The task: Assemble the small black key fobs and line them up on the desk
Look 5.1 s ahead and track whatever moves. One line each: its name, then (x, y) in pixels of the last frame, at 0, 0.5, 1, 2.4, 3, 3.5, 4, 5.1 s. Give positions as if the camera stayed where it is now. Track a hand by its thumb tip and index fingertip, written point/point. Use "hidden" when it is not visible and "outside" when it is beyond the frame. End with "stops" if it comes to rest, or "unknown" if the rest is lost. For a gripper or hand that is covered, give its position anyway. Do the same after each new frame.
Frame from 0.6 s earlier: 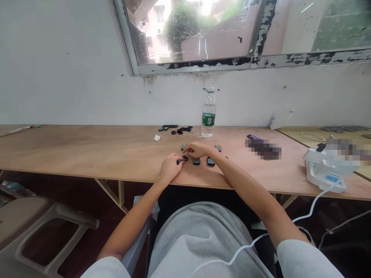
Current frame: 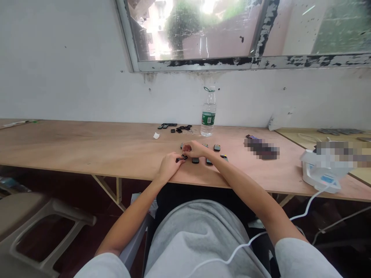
left hand: (184, 160)/(185, 159) (184, 160)/(185, 159) (187, 161)/(186, 158) (195, 159)/(195, 161) (197, 161)/(194, 160) (212, 161)/(210, 158) (209, 160)/(209, 161) (209, 161)/(206, 162)
right hand: (187, 154)/(184, 154) (184, 152)/(191, 154) (188, 152)/(186, 155) (198, 154)/(195, 154) (206, 149)/(200, 151) (214, 152)/(208, 154) (214, 152)/(208, 153) (210, 154)/(208, 156)

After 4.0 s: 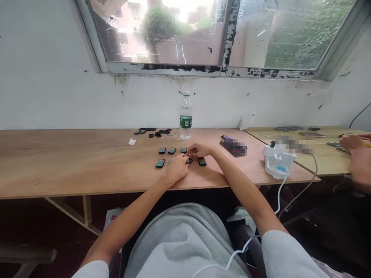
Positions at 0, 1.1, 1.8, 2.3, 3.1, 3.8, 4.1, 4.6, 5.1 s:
left hand: (187, 165)/(188, 165) (188, 165)/(185, 167) (193, 165)/(190, 163) (205, 162)/(205, 162) (200, 160)/(201, 163) (189, 139)/(184, 143) (161, 138)/(156, 144) (161, 146)/(158, 146) (162, 156)/(164, 148)
right hand: (192, 156)/(187, 157) (188, 158)/(186, 160) (204, 157)/(199, 157) (207, 152)/(201, 152) (202, 154)/(206, 156) (198, 158)/(194, 157) (203, 144)/(203, 146) (201, 147)/(200, 148) (195, 151)/(195, 149)

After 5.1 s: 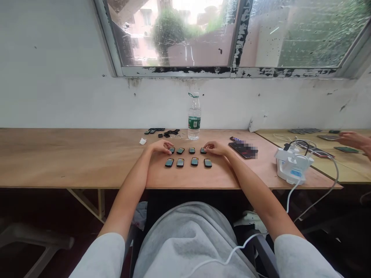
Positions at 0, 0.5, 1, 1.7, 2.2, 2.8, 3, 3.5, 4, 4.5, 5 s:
small black key fob: (172, 150) (174, 149) (167, 145) (147, 139) stops
small black key fob: (180, 151) (181, 150) (172, 147) (150, 137) stops
small black key fob: (192, 150) (192, 150) (192, 150) (192, 150) (186, 150) (157, 161) (167, 161) (177, 159) (183, 149) (187, 151) (187, 151)
small black key fob: (203, 151) (204, 151) (203, 151) (202, 151) (192, 151) (164, 163) (173, 163) (184, 161) stops
small black key fob: (169, 162) (169, 162) (169, 162) (169, 162) (169, 162) (171, 162) (179, 163) (190, 162) stops
small black key fob: (180, 162) (180, 162) (180, 162) (180, 162) (180, 162) (180, 162) (187, 162) (197, 163) stops
small black key fob: (195, 161) (195, 161) (195, 161) (195, 161) (195, 161) (195, 161) (195, 162) (204, 162) stops
left hand: (171, 155)/(173, 148) (177, 155)/(181, 146) (173, 149)/(174, 146) (182, 147)/(183, 145) (191, 155)/(195, 151) (164, 168)/(170, 156) (173, 169)/(179, 160) (180, 165)/(185, 152) (180, 153)/(185, 147) (187, 155)/(188, 152) (186, 155)/(189, 152)
right hand: (203, 151)/(204, 150) (204, 150)/(204, 149) (203, 150)/(203, 150) (202, 151)/(202, 150) (192, 149)/(192, 147) (210, 167)/(204, 159) (205, 166)/(197, 158) (206, 158)/(206, 155) (194, 149)/(191, 148) (190, 152)/(190, 150) (188, 153)/(190, 151)

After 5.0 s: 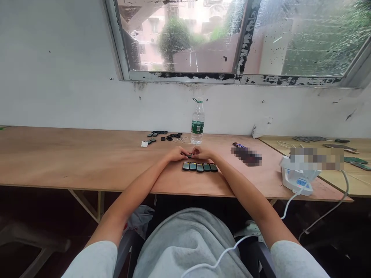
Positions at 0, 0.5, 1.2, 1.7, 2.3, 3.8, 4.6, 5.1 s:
small black key fob: (186, 166) (186, 166) (186, 166) (186, 166) (184, 165) (184, 162) (184, 157) (183, 154)
left hand: (188, 159)/(191, 156) (188, 160)/(191, 157) (188, 158)/(186, 156) (186, 161)/(180, 157) (185, 167)/(178, 161) (183, 168)/(183, 162) (191, 162)/(187, 160) (189, 162)/(187, 156)
right hand: (191, 158)/(193, 155) (191, 157)/(193, 154) (206, 153)/(205, 153) (196, 155)/(191, 156) (186, 164)/(184, 162) (208, 153)/(207, 152) (205, 153)/(205, 153) (204, 155)/(204, 154)

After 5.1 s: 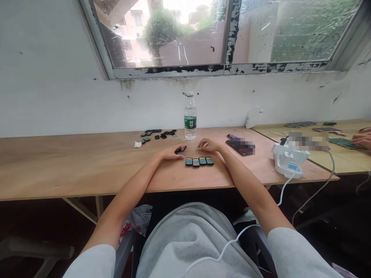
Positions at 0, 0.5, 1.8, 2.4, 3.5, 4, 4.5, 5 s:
small black key fob: (189, 161) (189, 161) (184, 157) (184, 157) (181, 150) hidden hidden hidden
small black key fob: (196, 162) (196, 162) (196, 162) (196, 162) (196, 162) (194, 160) (190, 154) (191, 155)
left hand: (184, 158)/(182, 152) (179, 162)/(179, 156) (183, 162)/(183, 159) (184, 162)/(182, 160) (186, 158)/(177, 157) (198, 165)/(195, 162) (192, 158)/(191, 159) (193, 158)/(190, 159)
right hand: (199, 149)/(199, 148) (199, 149)/(199, 148) (186, 160)/(185, 158) (186, 161)/(186, 158) (198, 151)/(196, 151) (201, 148)/(199, 148) (194, 158)/(192, 156) (194, 158)/(193, 155)

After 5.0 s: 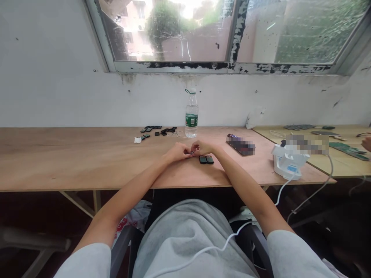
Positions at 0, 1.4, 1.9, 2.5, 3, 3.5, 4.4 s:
small black key fob: (203, 160) (203, 160) (197, 154) (193, 153) (191, 152) (190, 151) hidden
small black key fob: (210, 159) (210, 159) (210, 159) (210, 159) (210, 159) (210, 159) (196, 157)
right hand: (194, 156)/(193, 153) (202, 153)/(199, 152) (192, 152)/(196, 149) (197, 156)/(196, 152) (196, 155)/(196, 151) (199, 147)/(198, 147) (200, 159)/(199, 155)

